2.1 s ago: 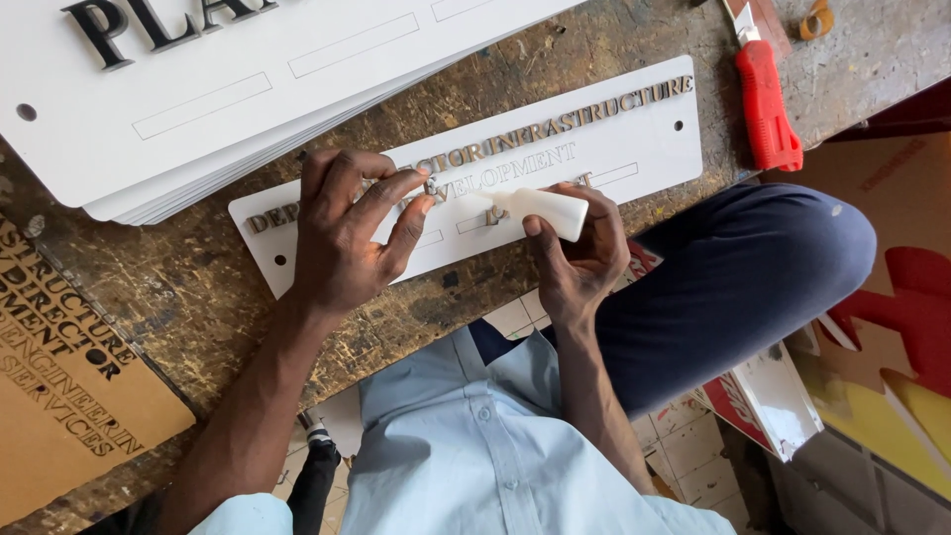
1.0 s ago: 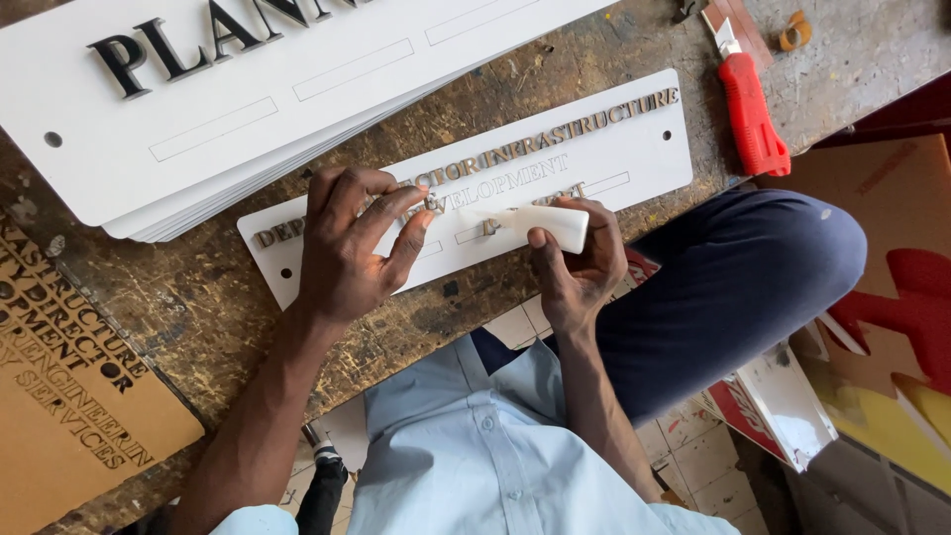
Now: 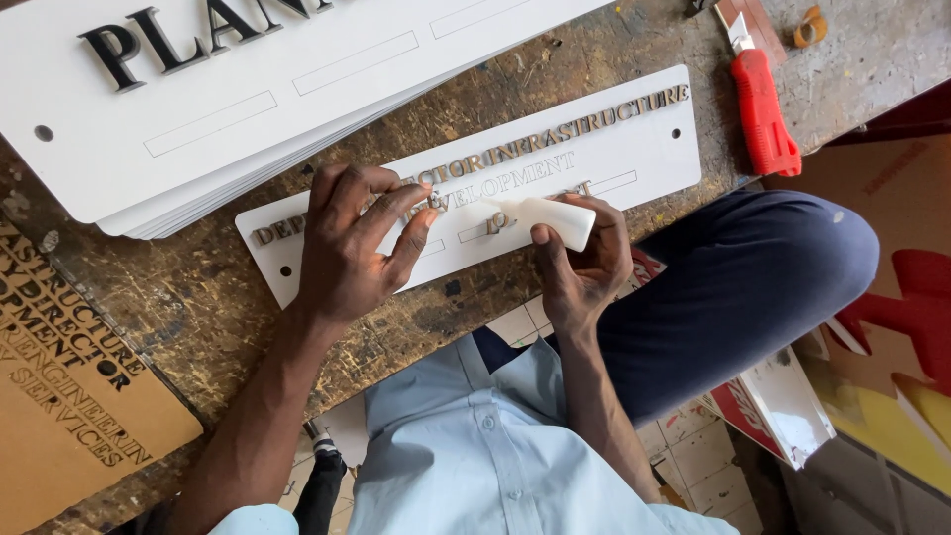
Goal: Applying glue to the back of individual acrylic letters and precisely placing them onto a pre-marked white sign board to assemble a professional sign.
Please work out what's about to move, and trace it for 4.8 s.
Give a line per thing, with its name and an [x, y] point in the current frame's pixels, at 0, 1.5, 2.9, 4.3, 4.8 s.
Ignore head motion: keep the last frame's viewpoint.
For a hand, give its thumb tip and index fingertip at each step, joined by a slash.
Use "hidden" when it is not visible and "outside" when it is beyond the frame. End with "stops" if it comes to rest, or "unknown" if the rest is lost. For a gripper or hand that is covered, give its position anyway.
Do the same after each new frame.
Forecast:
white glue bottle: [553, 221] [597, 221] [601, 221] [615, 221] [611, 222]
small acrylic letter E: [437, 199] [461, 205] stops
left hand: [430, 212]/[429, 193] [454, 208]/[454, 196] stops
right hand: [533, 228]/[566, 199] [600, 231]/[617, 198] [606, 233]/[620, 198] [622, 241]/[637, 211] [617, 239]/[633, 210]

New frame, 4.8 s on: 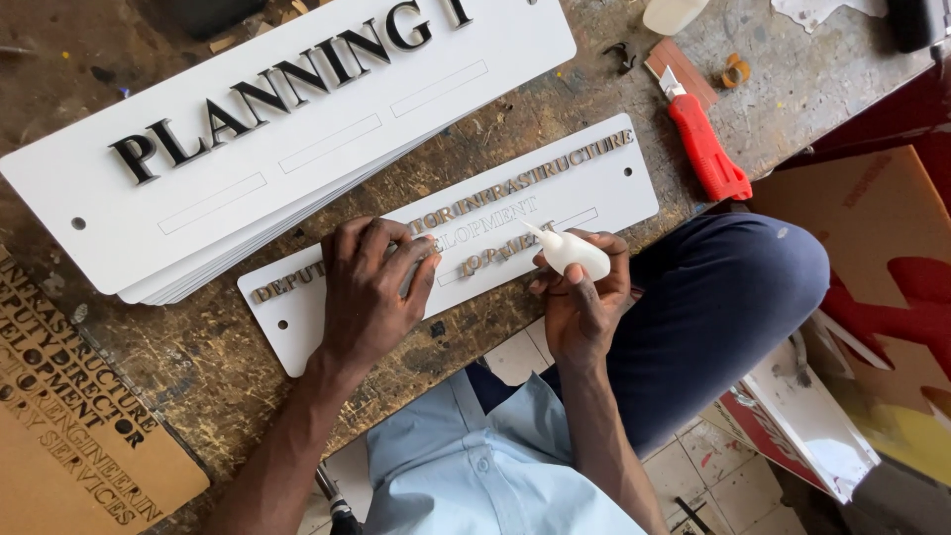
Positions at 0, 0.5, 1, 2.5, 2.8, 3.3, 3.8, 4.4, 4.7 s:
small acrylic letter E: [435, 245] [435, 245] [436, 247] [438, 246] [438, 247] [438, 246] [436, 246] [437, 246] [419, 261]
left hand: [433, 254]/[428, 249] [432, 257]/[428, 247] [433, 257]/[429, 245] [432, 253]/[429, 244] [431, 252]/[428, 242] [431, 253]/[429, 242] [426, 257]/[428, 240] [423, 283]/[436, 248] [412, 286]/[424, 257]

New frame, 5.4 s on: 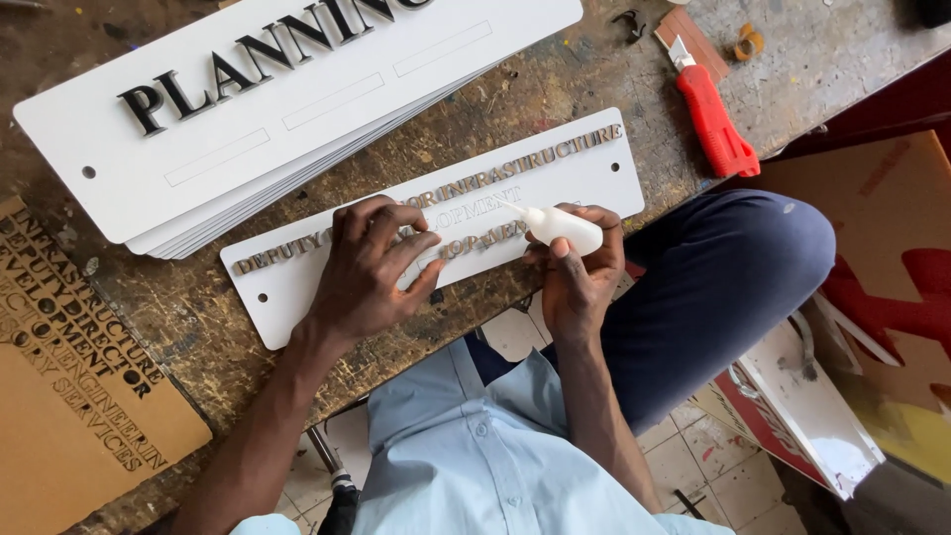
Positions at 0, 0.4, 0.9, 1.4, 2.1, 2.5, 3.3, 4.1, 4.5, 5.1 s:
white glue bottle: [563, 230] [557, 232] [512, 242] [505, 240] [502, 239] [503, 239] [514, 244] [554, 235] stops
small acrylic letter L: [444, 253] [444, 251] [388, 219] [383, 212] [389, 217] [390, 219] [393, 221] [422, 223] stops
left hand: [437, 259]/[435, 244] [444, 254]/[443, 247] [390, 234]/[388, 220] [388, 229]/[388, 218] [393, 230]/[397, 221] [393, 233]/[396, 224] [395, 233]/[398, 225] [424, 237]/[425, 227] [419, 237]/[417, 224] [418, 238]/[417, 224]
right hand: [561, 242]/[582, 216] [549, 244]/[569, 217] [496, 250]/[517, 219] [490, 245]/[511, 219] [489, 243]/[508, 220] [488, 243]/[509, 220] [498, 249]/[518, 228] [551, 245]/[563, 219] stops

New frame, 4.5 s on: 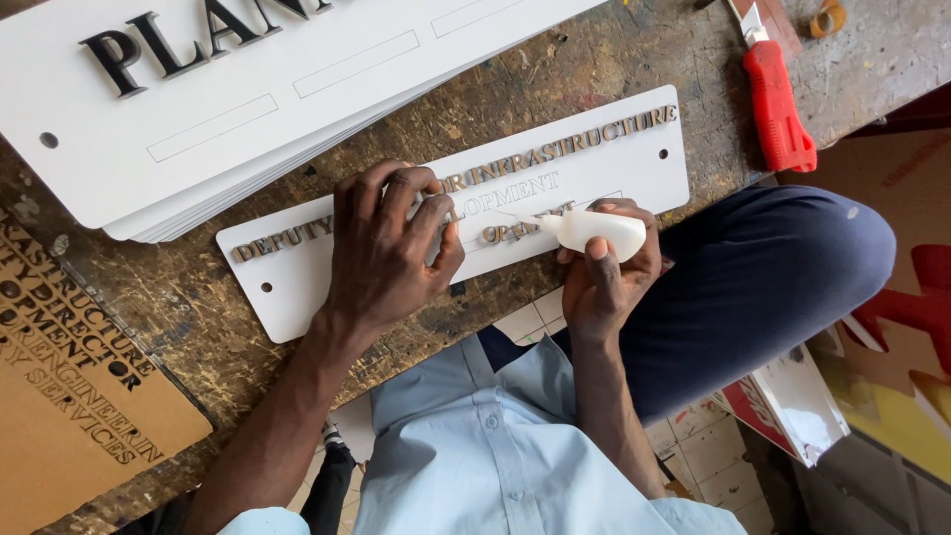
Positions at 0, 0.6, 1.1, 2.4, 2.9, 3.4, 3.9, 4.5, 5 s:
left hand: [444, 224]/[443, 211] [443, 226]/[443, 211] [444, 224]/[443, 210] [442, 225]/[443, 213] [443, 224]/[444, 213] [444, 224]/[445, 212] [446, 224]/[447, 212] [445, 224]/[446, 211] [401, 221]/[398, 209]

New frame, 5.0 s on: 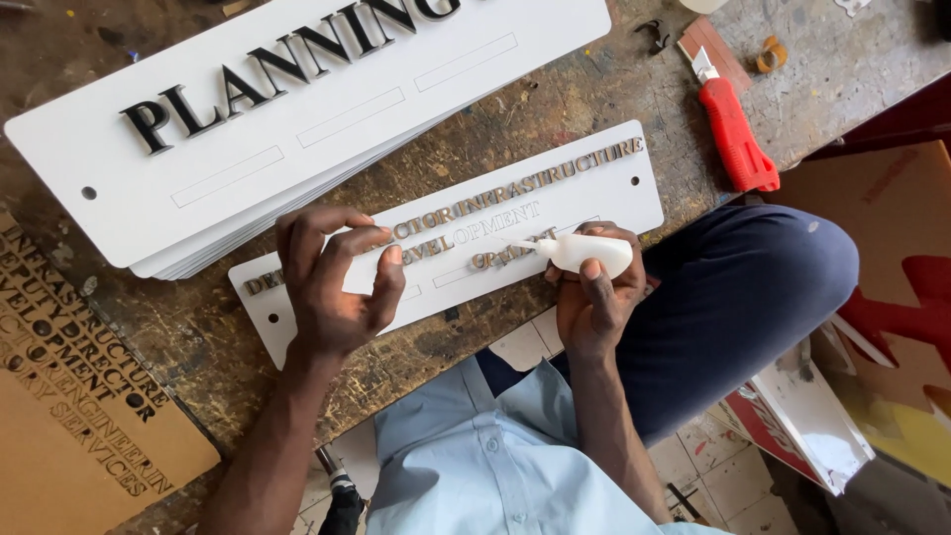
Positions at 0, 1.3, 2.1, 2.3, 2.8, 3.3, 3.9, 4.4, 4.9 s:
white glue bottle: [590, 254] [550, 259] [539, 260] [541, 261] [550, 257] [549, 257] [549, 258] [547, 261] [581, 256]
small acrylic letter O: [480, 262] [420, 240] [419, 236] [418, 235] [419, 236] [420, 235] [423, 236] [433, 240] [461, 240]
left hand: [393, 251]/[390, 241] [419, 248]/[417, 234] [418, 244]/[416, 232] [417, 243]/[416, 231] [418, 242]/[416, 230] [420, 243]/[417, 229] [423, 243]/[419, 230] [429, 246]/[426, 237] [459, 245]/[456, 237]
right hand: [593, 264]/[597, 233] [536, 266]/[554, 240] [521, 263]/[539, 242] [526, 266]/[542, 246] [536, 260]/[554, 239] [535, 262]/[555, 241] [534, 263]/[552, 240] [535, 267]/[551, 243] [576, 262]/[584, 238]

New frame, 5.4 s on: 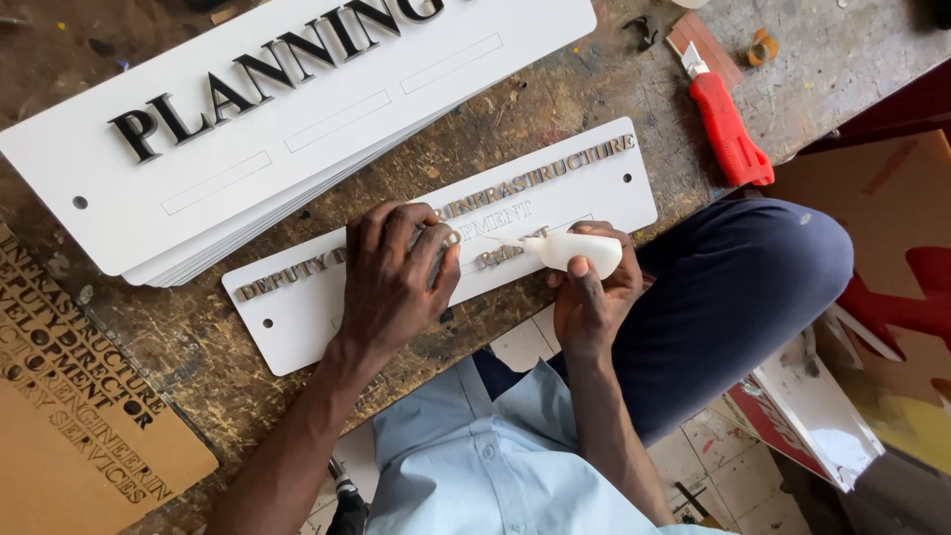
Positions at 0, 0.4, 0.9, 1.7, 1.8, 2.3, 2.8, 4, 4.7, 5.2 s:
right hand: [578, 262]/[584, 234] [579, 263]/[585, 236] [577, 264]/[584, 236] [583, 262]/[589, 236] [583, 261]/[589, 234] [584, 261]/[591, 234] [583, 262]/[591, 234] [570, 264]/[602, 236] stops

